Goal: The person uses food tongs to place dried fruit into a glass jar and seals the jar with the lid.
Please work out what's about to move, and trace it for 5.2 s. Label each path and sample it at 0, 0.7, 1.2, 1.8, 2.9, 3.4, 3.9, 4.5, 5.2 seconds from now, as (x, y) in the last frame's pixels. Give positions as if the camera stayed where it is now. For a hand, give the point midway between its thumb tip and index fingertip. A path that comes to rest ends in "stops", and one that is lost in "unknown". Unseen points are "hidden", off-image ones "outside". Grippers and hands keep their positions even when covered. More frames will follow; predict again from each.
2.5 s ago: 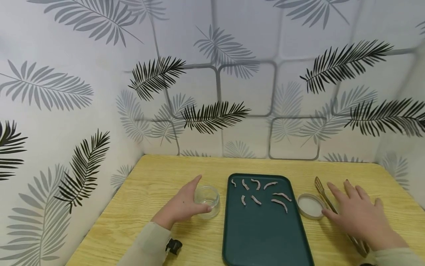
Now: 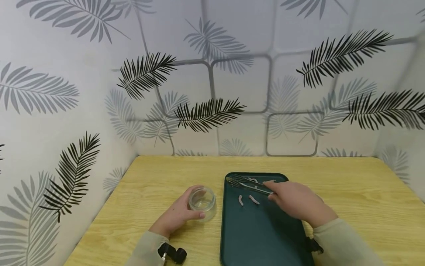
metal food tongs: (261, 188) (261, 183) (248, 184) (236, 194) (244, 189) (252, 188) (256, 188) (261, 192) (251, 187)
dried fruit strip: (241, 185) (241, 185) (241, 185) (241, 185) (241, 185) (241, 185) (241, 185) (235, 181) (227, 177)
right hand: (262, 188) (265, 184) (259, 185) (247, 193) (256, 187) (265, 185) (269, 184) (270, 187) (264, 184)

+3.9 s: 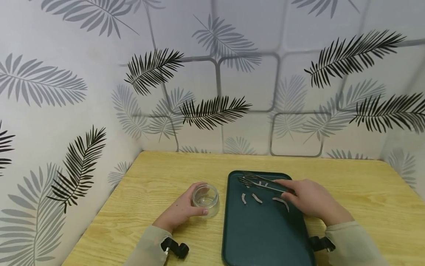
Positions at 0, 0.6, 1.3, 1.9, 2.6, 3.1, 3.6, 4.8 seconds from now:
metal food tongs: (269, 185) (272, 188) (263, 183) (247, 191) (239, 196) (250, 190) (261, 183) (281, 183)
dried fruit strip: (248, 185) (240, 180) (232, 175) hidden hidden hidden hidden hidden
right hand: (273, 184) (274, 187) (269, 184) (256, 190) (250, 195) (258, 189) (269, 183) (283, 183)

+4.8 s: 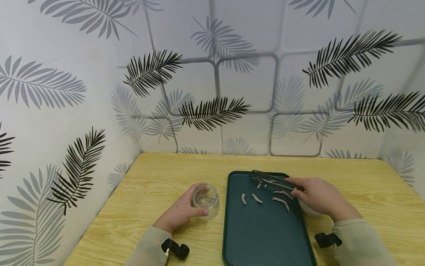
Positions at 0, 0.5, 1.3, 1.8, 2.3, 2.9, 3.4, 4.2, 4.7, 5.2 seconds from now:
metal food tongs: (280, 183) (279, 183) (255, 180) (240, 191) (239, 193) (242, 191) (252, 186) (297, 187) (304, 190) (300, 191)
dried fruit strip: (259, 183) (257, 184) (231, 180) (210, 191) hidden hidden hidden hidden hidden hidden
right hand: (282, 183) (281, 183) (263, 182) (250, 190) (247, 191) (250, 190) (260, 185) (298, 187) (304, 188) (299, 191)

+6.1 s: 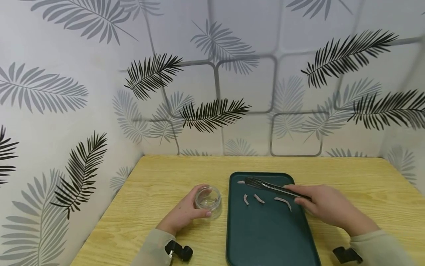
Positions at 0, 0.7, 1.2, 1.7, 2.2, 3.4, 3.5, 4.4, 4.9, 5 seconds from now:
metal food tongs: (280, 190) (264, 192) (249, 195) (247, 195) (272, 193) (284, 197) (284, 197) (276, 194) (258, 193) (255, 193)
dried fruit strip: (242, 183) (225, 185) (209, 189) hidden hidden hidden hidden hidden hidden hidden
dried fruit strip: (259, 199) (259, 199) (259, 199) (259, 199) (259, 199) (257, 195) (257, 194) (248, 189) (229, 189) (226, 190)
right hand: (284, 189) (270, 191) (256, 194) (254, 194) (275, 191) (287, 197) (287, 197) (281, 193) (266, 192) (263, 192)

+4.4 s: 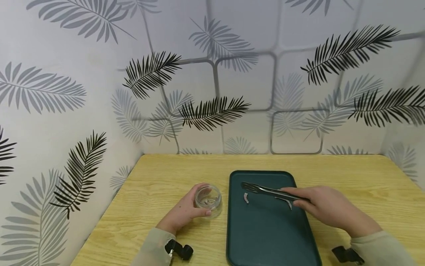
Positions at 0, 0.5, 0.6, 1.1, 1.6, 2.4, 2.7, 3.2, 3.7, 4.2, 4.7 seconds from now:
metal food tongs: (276, 193) (258, 191) (255, 192) (240, 194) (237, 194) (252, 191) (261, 195) (273, 197) stops
dried fruit strip: (248, 188) (229, 188) (226, 188) (208, 191) (207, 192) hidden hidden hidden hidden hidden hidden
right hand: (281, 191) (266, 190) (263, 190) (247, 191) (244, 191) (259, 190) (267, 192) (277, 195) stops

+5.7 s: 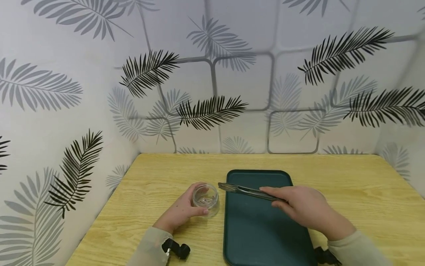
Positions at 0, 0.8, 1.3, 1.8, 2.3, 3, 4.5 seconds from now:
metal food tongs: (254, 193) (240, 194) (251, 189) (273, 187) (292, 188) (308, 195) (274, 187)
dried fruit strip: hidden hidden hidden (282, 190) (282, 190) (282, 190) (250, 186)
right hand: (262, 193) (248, 193) (260, 189) (277, 187) (295, 188) (310, 194) (279, 188)

